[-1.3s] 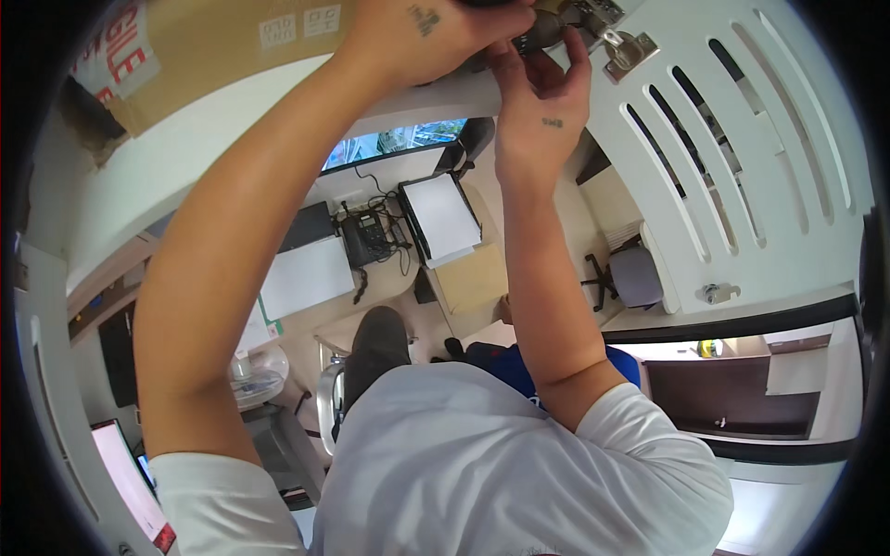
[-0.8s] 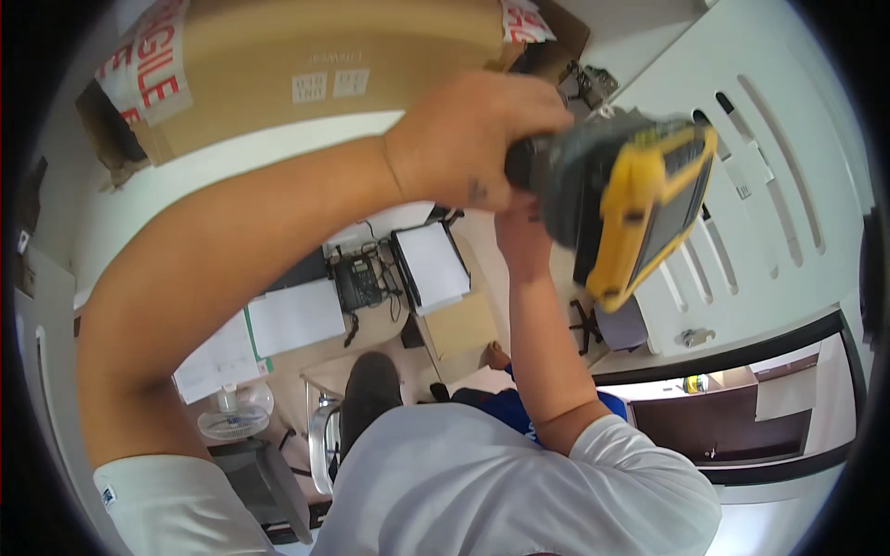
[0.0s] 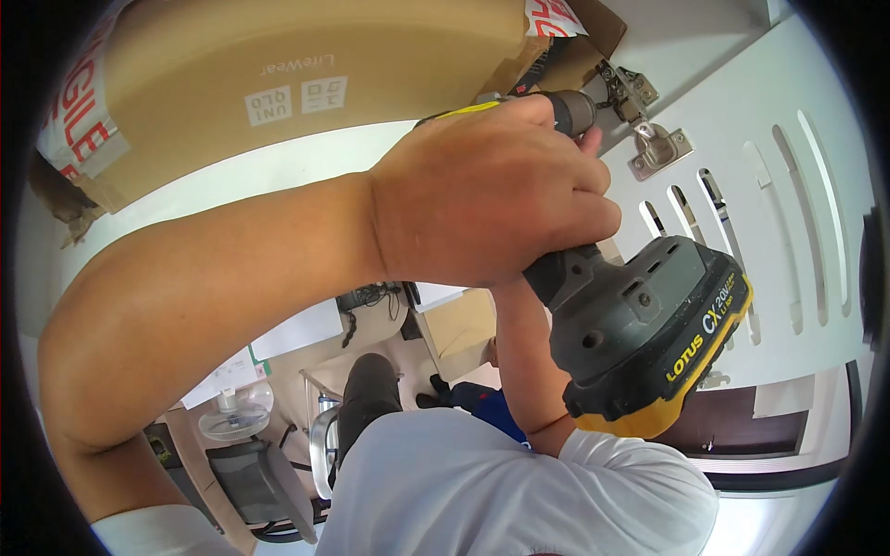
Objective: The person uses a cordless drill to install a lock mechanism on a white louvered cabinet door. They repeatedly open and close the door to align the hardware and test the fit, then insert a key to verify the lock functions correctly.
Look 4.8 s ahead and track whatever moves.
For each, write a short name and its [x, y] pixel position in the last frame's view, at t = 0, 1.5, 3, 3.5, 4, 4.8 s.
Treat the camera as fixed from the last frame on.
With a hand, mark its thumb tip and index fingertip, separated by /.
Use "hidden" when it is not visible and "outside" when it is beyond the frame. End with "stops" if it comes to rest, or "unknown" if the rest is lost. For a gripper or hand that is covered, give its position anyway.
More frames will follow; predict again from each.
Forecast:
yellow and black cordless drill: [591, 278] [393, 43] outside outside [160, 514] [240, 447]
white louvered cabinet door with keys: [758, 215] [758, 215] [758, 215] [723, 201] outside outside
left hand: [554, 230]/[567, 227] [361, 73]/[386, 46] [451, 27]/[471, 11] [314, 49]/[297, 11] [207, 518]/[174, 493] [272, 460]/[257, 444]
right hand: [531, 139]/[586, 106] [505, 188]/[525, 148] [555, 306]/[561, 296] [766, 346]/[769, 292] unknown

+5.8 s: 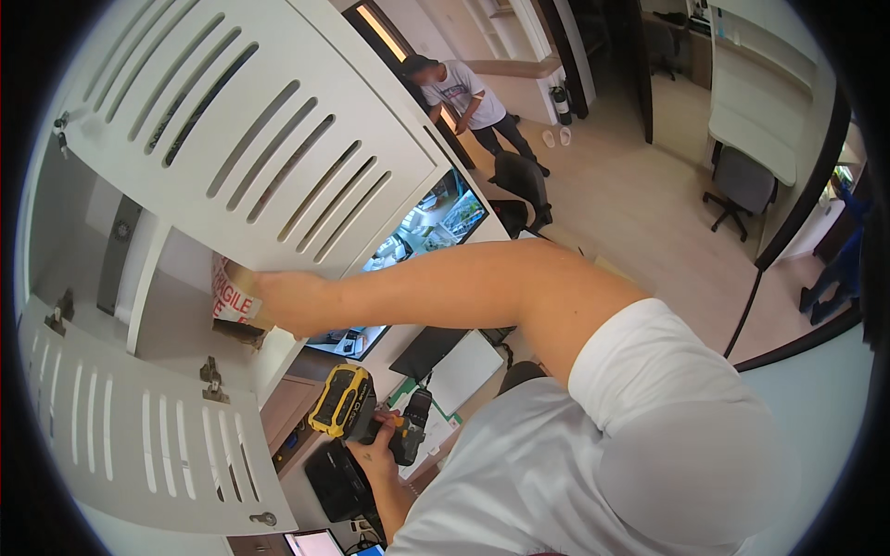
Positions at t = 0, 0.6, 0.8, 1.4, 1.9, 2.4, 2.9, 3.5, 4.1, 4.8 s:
yellow and black cordless drill: [369, 414] [377, 407] [387, 408] [384, 407] [388, 403] [368, 372] [218, 323] [111, 224] [105, 170] [129, 91]
white louvered cabinet door with keys: [243, 139] [242, 138] [238, 122] [237, 124] [228, 113] [329, 43] outside outside outside outside
left hand: [390, 420]/[379, 418] [397, 417]/[387, 411] [403, 415]/[396, 411] [402, 412]/[394, 411] [406, 406]/[398, 403] [395, 391]/[386, 380] [252, 326]/[229, 306] [122, 208]/[120, 192] [113, 157]/[109, 139] [123, 64]/[124, 66]
right hand: [298, 331]/[293, 312] [279, 338]/[278, 329] [269, 316]/[263, 304] [306, 313]/[305, 297] [381, 360]/[370, 334] [462, 343]/[478, 330] [318, 135]/outside [390, 124]/outside [382, 120]/outside [302, 71]/outside

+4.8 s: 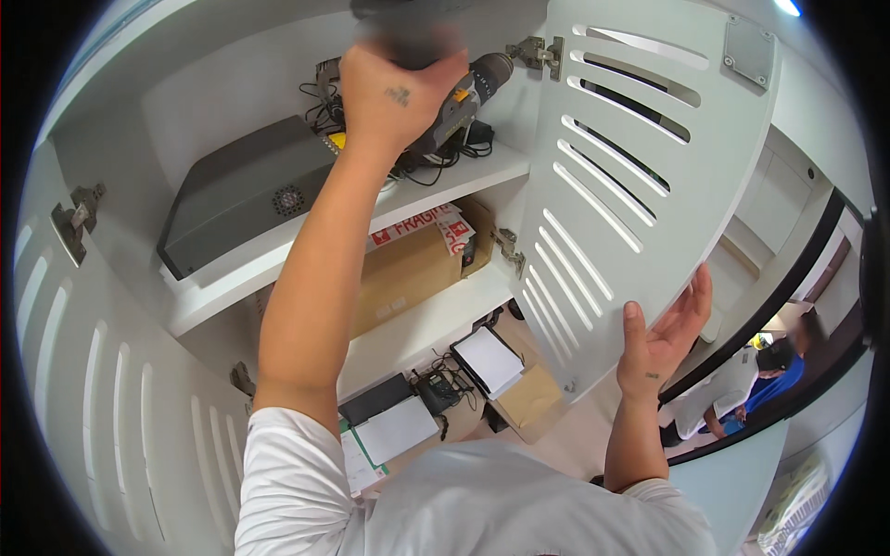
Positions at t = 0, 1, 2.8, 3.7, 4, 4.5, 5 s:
yellow and black cordless drill: [431, 76] [509, 171] [474, 33] [542, 43] [538, 42] [533, 41] [246, 136]
white louvered cabinet door with keys: [633, 202] [663, 177] [633, 200] [623, 198] [622, 198] [623, 194] [611, 188]
left hand: [463, 51]/[446, 44] [480, 165]/[502, 130] [479, 36]/[467, 36] [489, 47]/[481, 26] [480, 49]/[463, 29] [482, 54]/[465, 34] [303, 170]/[294, 134]
right hand: [634, 303]/[702, 266] [432, 214]/[436, 190] [651, 277]/[724, 242] [650, 278]/[718, 240] [651, 278]/[719, 241] [647, 280]/[712, 241] [573, 318]/[631, 242]

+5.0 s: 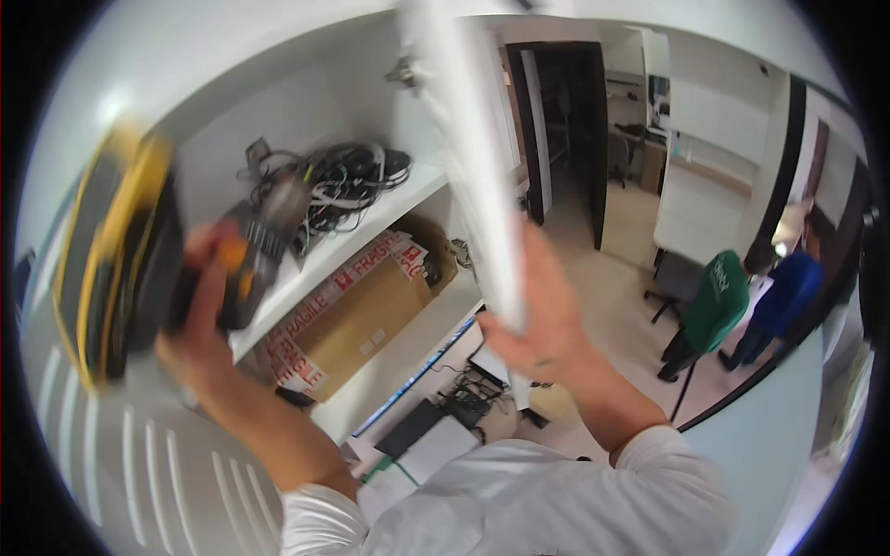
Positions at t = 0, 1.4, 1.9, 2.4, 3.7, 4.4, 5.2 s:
yellow and black cordless drill: [174, 264] [159, 411] [176, 400] [176, 410] [191, 435] [204, 430] [204, 434]
white louvered cabinet door with keys: [476, 181] [348, 218] [337, 208] [332, 207] [353, 196] [489, 149] [524, 151]
left hand: [217, 274]/[205, 249] [164, 418]/[156, 395] [211, 413]/[186, 381] [216, 419]/[190, 391] [219, 442]/[200, 425] [236, 441]/[215, 421] [237, 442]/[217, 423]
right hand: [493, 315]/[505, 226] [344, 382]/[334, 329] [354, 374]/[338, 330] [357, 368]/[332, 336] [278, 251]/[261, 140] [568, 161]/[625, 74] [595, 204]/[617, 167]

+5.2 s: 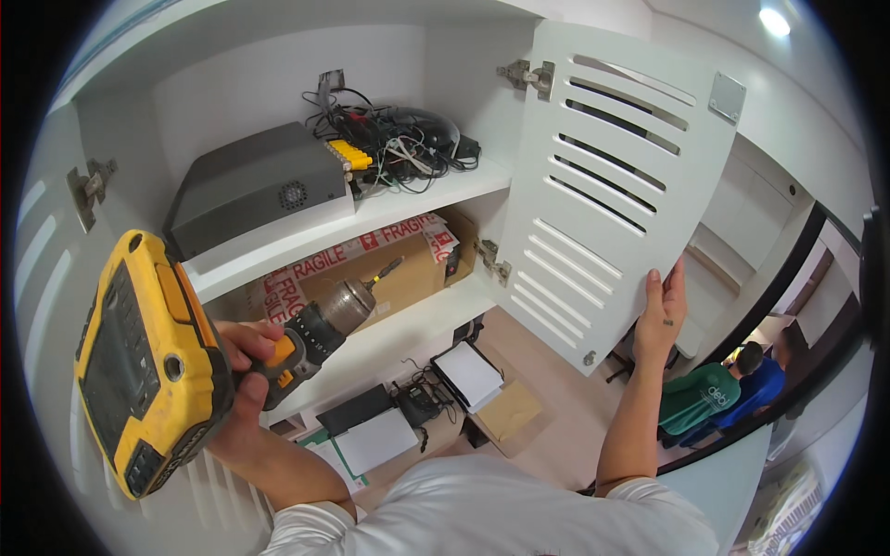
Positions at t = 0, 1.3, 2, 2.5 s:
yellow and black cordless drill: [216, 364] [225, 398] [289, 356] [451, 370]
white louvered cabinet door with keys: [612, 202] [421, 151] [425, 160] [425, 160]
left hand: [264, 387]/[236, 355] [255, 434]/[222, 380] [322, 405]/[309, 354] [447, 410]/[433, 392]
right hand: [652, 271]/[676, 248] [338, 255]/[367, 211] [505, 202]/[524, 181] unknown

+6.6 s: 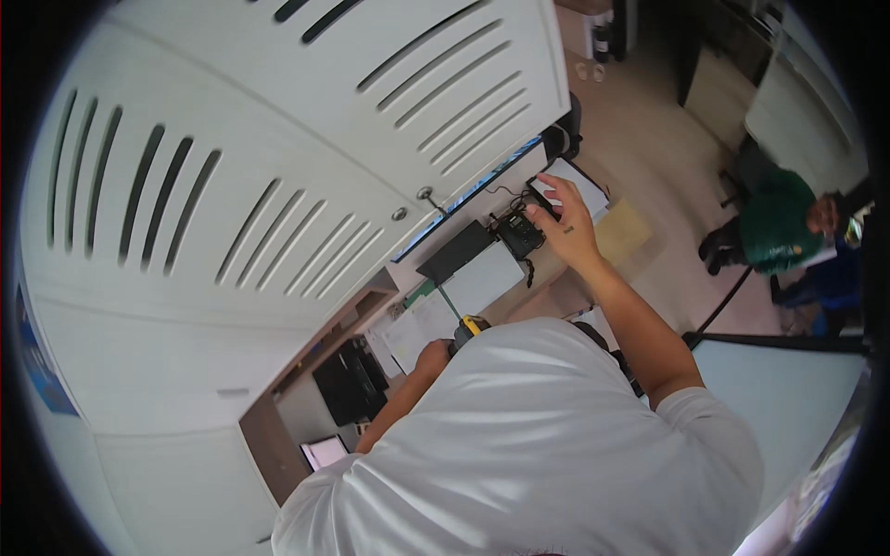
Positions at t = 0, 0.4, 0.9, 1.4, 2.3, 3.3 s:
yellow and black cordless drill: [467, 331] [469, 328] [469, 328] [467, 310] [481, 300] [489, 290]
left hand: [462, 359]/[457, 352] [471, 353]/[464, 347] [472, 351]/[464, 346] [472, 327]/[467, 325] [483, 320]/[474, 317] [506, 311]/[492, 309]
right hand: [531, 209]/[542, 174] [553, 99]/[576, 95] [545, 101]/[553, 91] [545, 114]/[560, 89] [525, 119]/[549, 86] [551, 129]/[563, 100]

